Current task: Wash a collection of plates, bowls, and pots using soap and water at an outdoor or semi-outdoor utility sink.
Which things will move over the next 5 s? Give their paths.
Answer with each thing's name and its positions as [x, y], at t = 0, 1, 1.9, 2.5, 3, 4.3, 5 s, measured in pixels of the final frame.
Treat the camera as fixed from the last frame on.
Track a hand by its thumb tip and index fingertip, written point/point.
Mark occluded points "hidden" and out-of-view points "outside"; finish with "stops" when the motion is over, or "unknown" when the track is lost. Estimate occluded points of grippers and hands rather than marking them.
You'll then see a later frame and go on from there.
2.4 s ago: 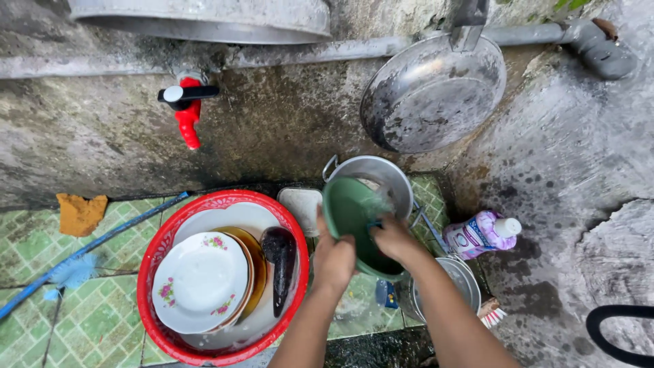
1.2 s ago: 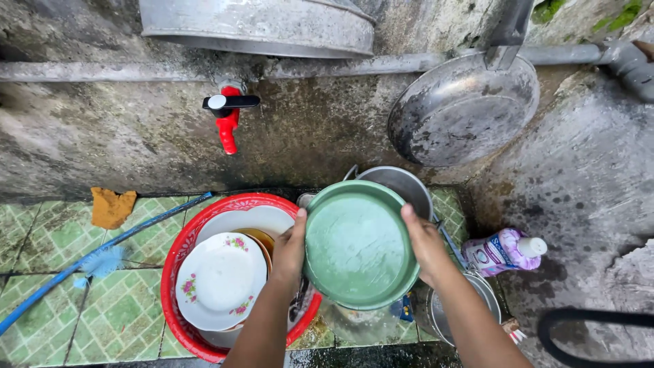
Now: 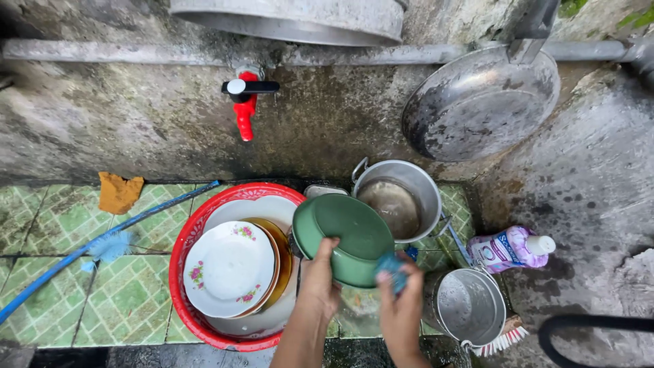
green plastic bowl: [343, 239] [340, 282] [272, 224] [243, 231] stops
blue and red sponge: [390, 271] [340, 213] [471, 307] hidden hidden [428, 330] [432, 280]
clear glass plate: hidden hidden [369, 280] [369, 280] [364, 281] [381, 298] [412, 273]
left hand: [336, 240]/[338, 239] [335, 277]/[334, 257] [295, 262]/[298, 249] [341, 314]/[323, 305] [331, 303]/[322, 307] [353, 318]/[345, 298] [378, 289]/[363, 259]
right hand: [364, 288]/[379, 265] [313, 214]/[321, 211] [474, 282]/[475, 285] [447, 287]/[453, 286] [395, 281]/[406, 270] [423, 335]/[433, 315] [459, 319]/[465, 312]

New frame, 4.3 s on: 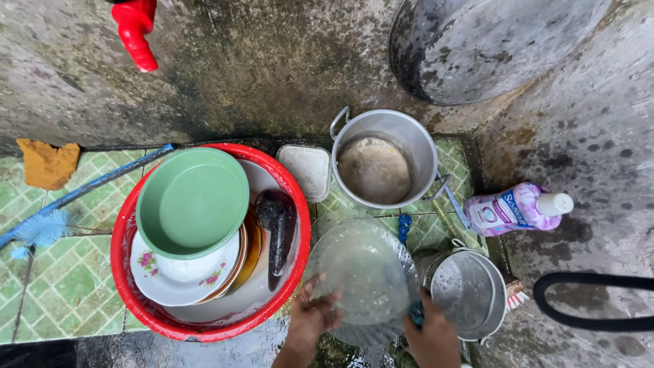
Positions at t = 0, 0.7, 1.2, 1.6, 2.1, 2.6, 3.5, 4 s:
blue and red sponge: [416, 311] [422, 257] [428, 208] [393, 210] [329, 149] [346, 237] [161, 336] [283, 245]
clear glass plate: [362, 279] [395, 252] [385, 181] [369, 214] [370, 212] [306, 201] [225, 263] [226, 307]
left hand: [330, 301]/[321, 278] [357, 272]/[340, 236] [370, 203]/[352, 175] [344, 225]/[317, 166] [312, 209]/[300, 183] [210, 173]/[242, 177] [135, 273]/[181, 279] [240, 350]/[221, 349]
right hand: [410, 317]/[421, 294] [450, 297]/[457, 290] [423, 223]/[422, 185] [380, 216]/[379, 185] [324, 163]/[340, 114] [308, 255]/[313, 238] [173, 332]/[155, 301] [269, 266]/[278, 244]

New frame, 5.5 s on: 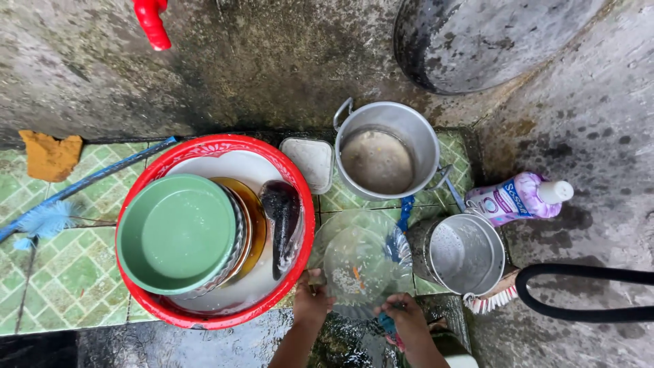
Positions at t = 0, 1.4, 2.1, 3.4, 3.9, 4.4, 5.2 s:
blue and red sponge: [388, 324] [279, 201] [232, 203] [215, 230] [329, 222] [323, 195] [264, 178]
clear glass plate: [360, 263] [336, 230] [284, 268] [86, 233] [111, 247] [153, 246] [32, 216]
white square plastic container: [307, 165] [307, 165] [307, 165] [307, 165] [307, 165] [289, 164] [104, 164]
left hand: [323, 291]/[316, 273] [299, 266]/[268, 209] [231, 272]/[232, 239] [76, 264]/[135, 275] [191, 279]/[177, 287] [210, 297]/[196, 275] [107, 179]/[165, 160]
right hand: [386, 307]/[387, 302] [300, 224]/[302, 187] [244, 224]/[237, 172] [209, 234]/[229, 210] [324, 208]/[328, 215] [315, 177]/[317, 189] [237, 173]/[253, 187]

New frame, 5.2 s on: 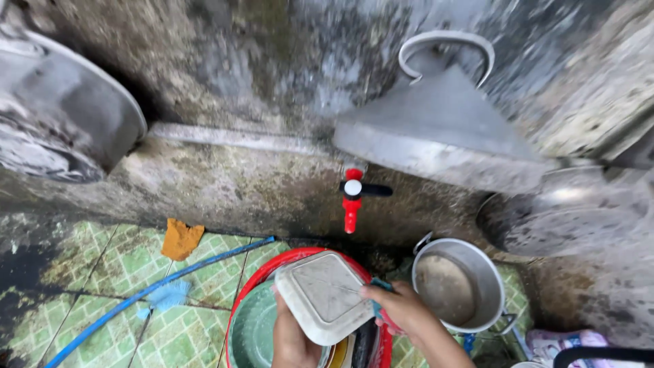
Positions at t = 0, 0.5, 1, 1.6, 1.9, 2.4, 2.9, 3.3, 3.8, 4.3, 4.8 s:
blue and red sponge: [381, 297] [377, 204] [341, 260] [362, 259] [358, 265] [358, 268] [358, 271] [371, 273] [375, 280] [340, 275] [344, 277]
white square plastic container: [325, 296] [365, 269] [369, 288] [363, 306] [358, 304] [334, 295] [338, 283] [334, 284] [332, 287] [331, 296] [340, 310]
left hand: [282, 286]/[312, 272] [326, 250]/[340, 247] [343, 279]/[331, 266] [356, 305]/[345, 274] [359, 309]/[343, 285] [352, 309]/[348, 284] [332, 281]/[336, 271] [339, 295]/[339, 282] [340, 294]/[344, 284] [363, 321]/[365, 312] [346, 330]/[348, 301]
right hand: [364, 292]/[369, 302] [364, 207]/[382, 203] [341, 264]/[338, 249] [351, 258]/[347, 258] [355, 251]/[352, 254] [320, 261]/[318, 252] [348, 277]/[346, 264] [363, 273]/[365, 257] [369, 279]/[377, 260] [331, 276]/[329, 268] [332, 276]/[329, 270]

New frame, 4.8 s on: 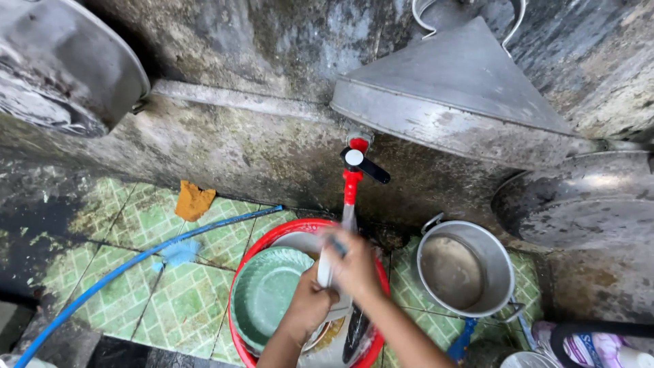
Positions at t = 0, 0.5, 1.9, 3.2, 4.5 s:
blue and red sponge: [336, 245] [359, 231] [336, 252] [323, 264] [318, 250]
white square plastic container: [333, 278] [348, 288] [216, 237] [178, 258] [340, 285]
left hand: [336, 298]/[341, 270] [339, 295]/[344, 269] [328, 277]/[331, 267] [189, 274]/[193, 280] [334, 295]/[333, 275]
right hand: [324, 244]/[322, 238] [346, 231]/[349, 232] [346, 253]/[344, 257] [331, 247]/[327, 249] [311, 257]/[314, 251]

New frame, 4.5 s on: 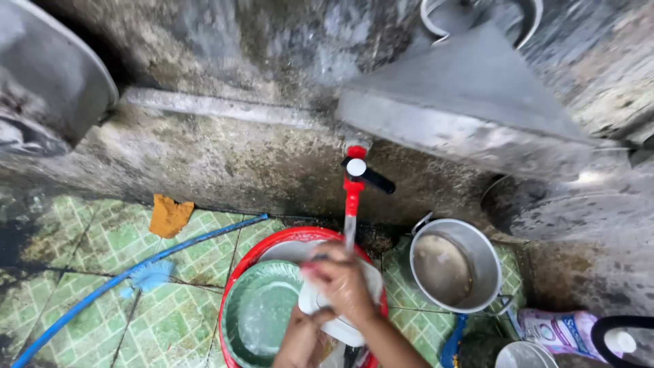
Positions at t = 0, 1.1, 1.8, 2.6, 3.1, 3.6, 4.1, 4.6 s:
blue and red sponge: [314, 266] hidden [326, 250] [360, 263] [378, 257] [302, 308] [374, 261] [323, 254]
white square plastic container: [340, 302] [322, 296] [340, 305] [343, 280] [353, 282] [325, 265] [340, 282] [360, 276]
left hand: [331, 310]/[328, 288] [325, 316]/[319, 292] [333, 324]/[338, 301] [313, 281]/[322, 264] [316, 284]/[321, 263] [285, 271]/[318, 267] [300, 283]/[308, 270] [312, 272]/[325, 259]
right hand: [307, 274]/[309, 267] [321, 256]/[317, 250] [326, 235]/[330, 231] [354, 268]/[364, 248] [372, 263]/[378, 266] [316, 311]/[308, 305] [370, 272]/[364, 265] [329, 271]/[332, 249]

